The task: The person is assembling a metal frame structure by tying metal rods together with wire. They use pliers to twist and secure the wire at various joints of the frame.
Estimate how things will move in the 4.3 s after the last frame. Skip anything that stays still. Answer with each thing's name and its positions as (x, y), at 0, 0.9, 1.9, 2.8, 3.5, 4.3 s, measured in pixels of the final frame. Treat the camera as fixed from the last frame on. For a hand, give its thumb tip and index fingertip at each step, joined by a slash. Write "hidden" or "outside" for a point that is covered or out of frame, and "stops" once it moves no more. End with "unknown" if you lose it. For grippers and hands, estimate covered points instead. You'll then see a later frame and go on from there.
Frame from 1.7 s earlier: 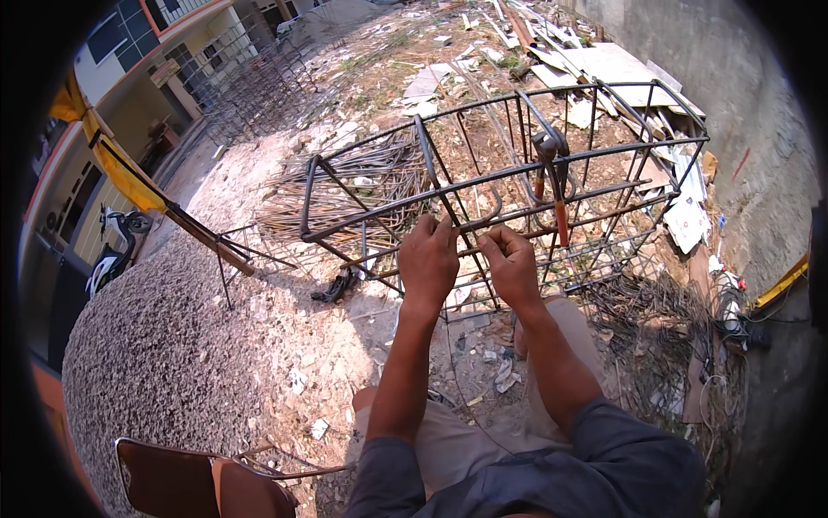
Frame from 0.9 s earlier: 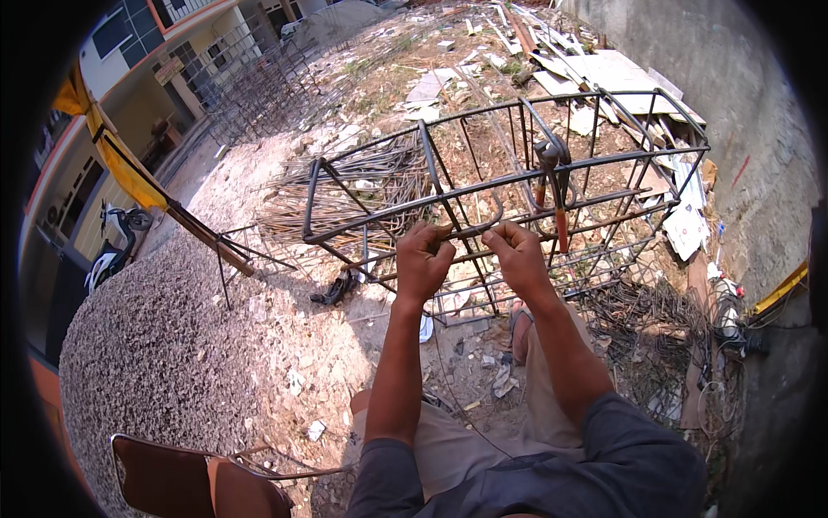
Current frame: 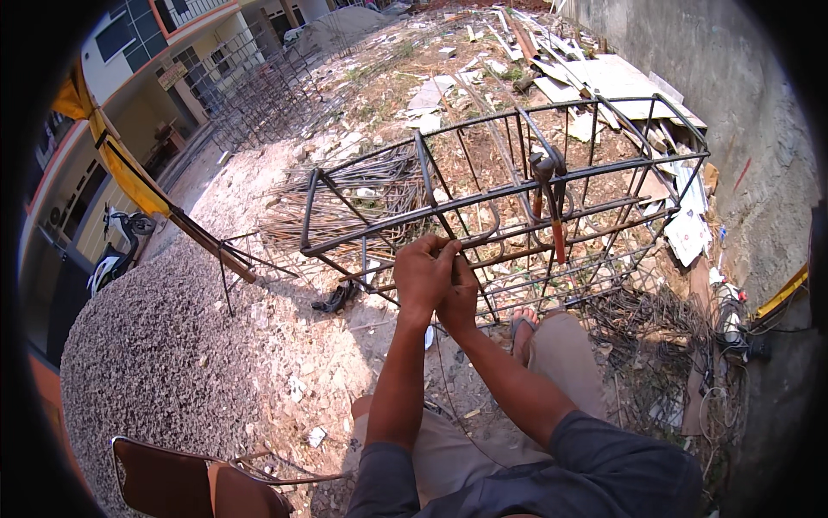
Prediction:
left hand: (455, 244)/(446, 246) (448, 248)/(444, 243) (450, 252)/(444, 246) (454, 262)/(448, 249) (453, 242)/(445, 249) (455, 257)/(444, 251)
right hand: (440, 262)/(437, 259) (441, 262)/(435, 258) (462, 265)/(458, 251) (469, 259)/(462, 254) (438, 257)/(438, 265) (456, 261)/(466, 251)

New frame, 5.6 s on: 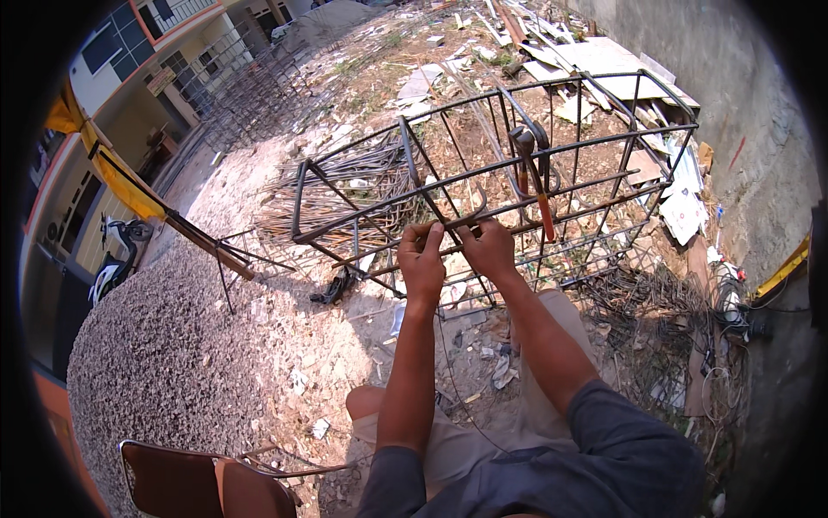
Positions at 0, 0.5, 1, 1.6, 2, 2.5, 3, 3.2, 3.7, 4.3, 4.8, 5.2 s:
thin tie wire: (444, 343) (442, 344) (449, 347) (454, 345) (454, 352) (451, 242) (505, 368) (506, 382) (499, 366) (489, 361) (487, 362) (499, 376)
left hand: (435, 226)/(435, 230) (436, 226)/(434, 231) (432, 224)/(435, 213) (439, 222)/(449, 214) stops
right hand: (459, 226)/(466, 225) (459, 240)/(462, 247) (453, 245)/(455, 249) (458, 238)/(461, 247) (431, 244)/(462, 247) (447, 234)/(456, 244) (461, 231)/(454, 237) (459, 234)/(452, 239) (462, 239)/(462, 232) (456, 232)/(462, 240) (485, 239)/(498, 230) (541, 179)/(547, 180)

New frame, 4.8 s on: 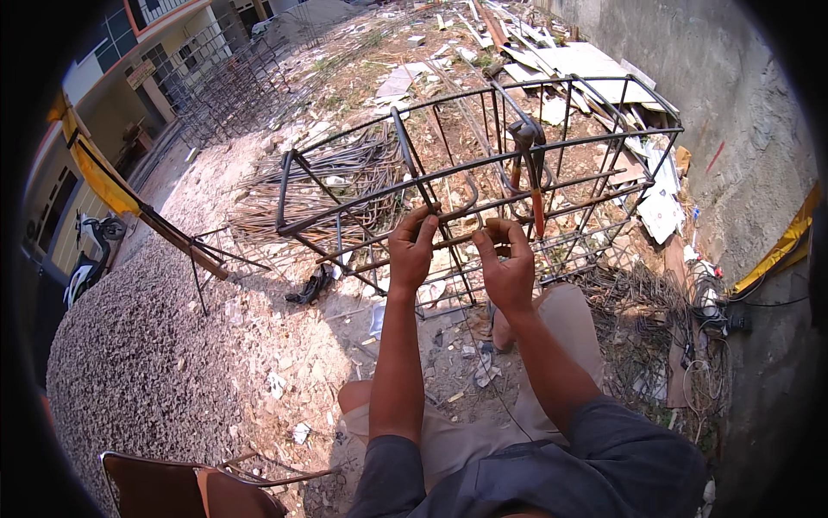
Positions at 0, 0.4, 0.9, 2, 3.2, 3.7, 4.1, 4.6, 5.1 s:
orange-handled pliers: (528, 171) (534, 155) (588, 157) (475, 258) (456, 275) (430, 274) (471, 278) (475, 275) (473, 270)
thin tie wire: (480, 356) (491, 371) (492, 372) (504, 379) (491, 372) (494, 373) (496, 373) stops
right hand: (479, 232)/(491, 223) (537, 173)/(542, 175) (564, 150)/(554, 128) (472, 269)/(475, 259) (446, 294)/(445, 303) (419, 288)/(418, 295) (477, 308)/(471, 302) (496, 277)/(476, 314) (488, 306)/(501, 280)

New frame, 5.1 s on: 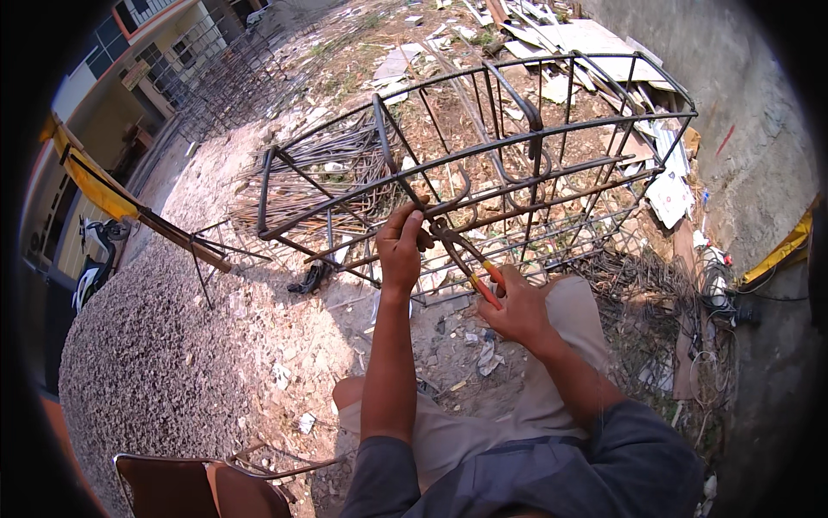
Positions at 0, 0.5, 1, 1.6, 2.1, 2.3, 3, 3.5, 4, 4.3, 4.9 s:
orange-handled pliers: (468, 263) (464, 268) (470, 261) (468, 268) (473, 292) (472, 303) (484, 283) (495, 284) (492, 292) (496, 283) (526, 237)
thin tie wire: (497, 376) (498, 379) (497, 373) (500, 375) (503, 375) (502, 380) (506, 362) (512, 363) stops
left hand: (417, 213)/(425, 200) (418, 211)/(424, 201) (424, 210)/(426, 199) (425, 210)/(428, 200) (428, 211)/(429, 198) (428, 220)/(418, 198) (433, 219)/(414, 206) (438, 221)/(418, 206) (434, 214)/(414, 202) (455, 241)/(417, 212) (469, 292)/(468, 293)
right hand: (485, 300)/(499, 272) (481, 276)/(463, 296) (479, 302)/(495, 266) (476, 294)/(463, 292) (502, 303)/(471, 337) (476, 327)/(460, 337) (484, 309)/(481, 305) (492, 309)/(489, 307) (491, 318)/(489, 308) (490, 313)/(493, 299) (517, 271)/(510, 254)

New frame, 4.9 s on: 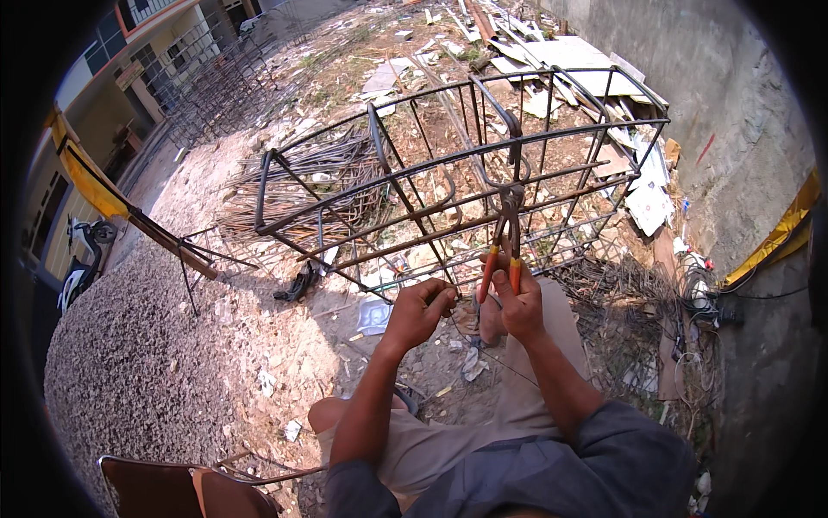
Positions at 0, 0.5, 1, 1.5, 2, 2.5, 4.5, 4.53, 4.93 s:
orange-handled pliers: (506, 240) (481, 86) (468, 78) (415, 184) (412, 196) stops
thin tie wire: (498, 361) (499, 362) (487, 361) (457, 340) (369, 289) (381, 281) (358, 255) (358, 254) (358, 241)
straight rusty rebar rod: (468, 199) (468, 199) (468, 199) (468, 199) (468, 199) (471, 202) (483, 192) (483, 191) (494, 185)
left hand: (452, 293)/(451, 294) (449, 283)/(450, 281) (428, 286)/(424, 273) (380, 287)/(379, 280) (329, 269)/(327, 267) (315, 257)/(325, 241) (341, 240)/(334, 235) (340, 240)/(333, 237) (343, 236)/(342, 241)
right hand: (498, 270)/(491, 255) (481, 83)/(486, 63) (477, 65)/(488, 44) (427, 190)/(448, 154) (394, 278)/(386, 261) (414, 284)/(406, 262) (363, 233)/(361, 234) (362, 234)/(359, 234) (358, 241)/(356, 235)

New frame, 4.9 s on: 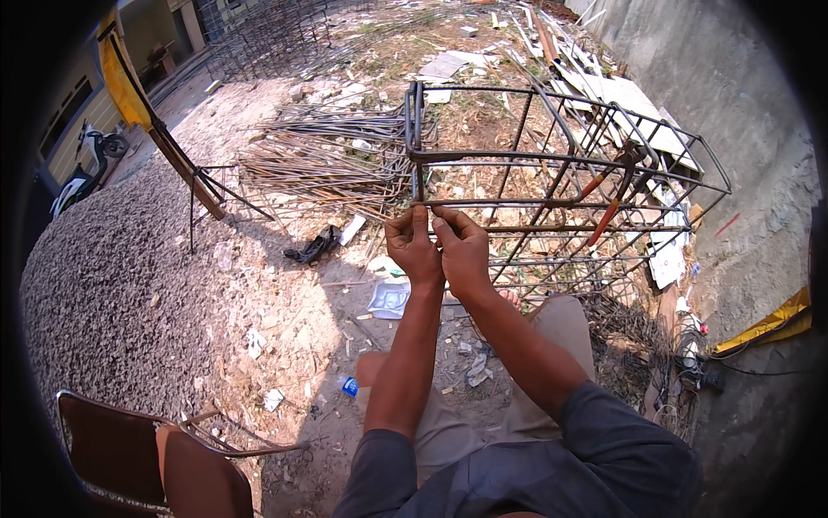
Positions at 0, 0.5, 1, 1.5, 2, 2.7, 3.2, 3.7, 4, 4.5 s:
thin tie wire: (432, 220) (432, 229) (430, 244) (416, 239) (415, 232) (415, 224) (422, 229) (429, 220) stops
left hand: (416, 210)/(410, 215) (418, 211)/(410, 215) (429, 230)/(403, 198) (414, 248)/(394, 189) (408, 244)/(388, 192) (411, 213)/(418, 202) stops
right hand: (436, 220)/(432, 213) (440, 221)/(434, 215) (445, 237)/(446, 224) (424, 238)/(437, 217) (423, 239)/(422, 224) (420, 239)/(417, 226) (427, 237)/(430, 229) (438, 229)/(441, 224) stops

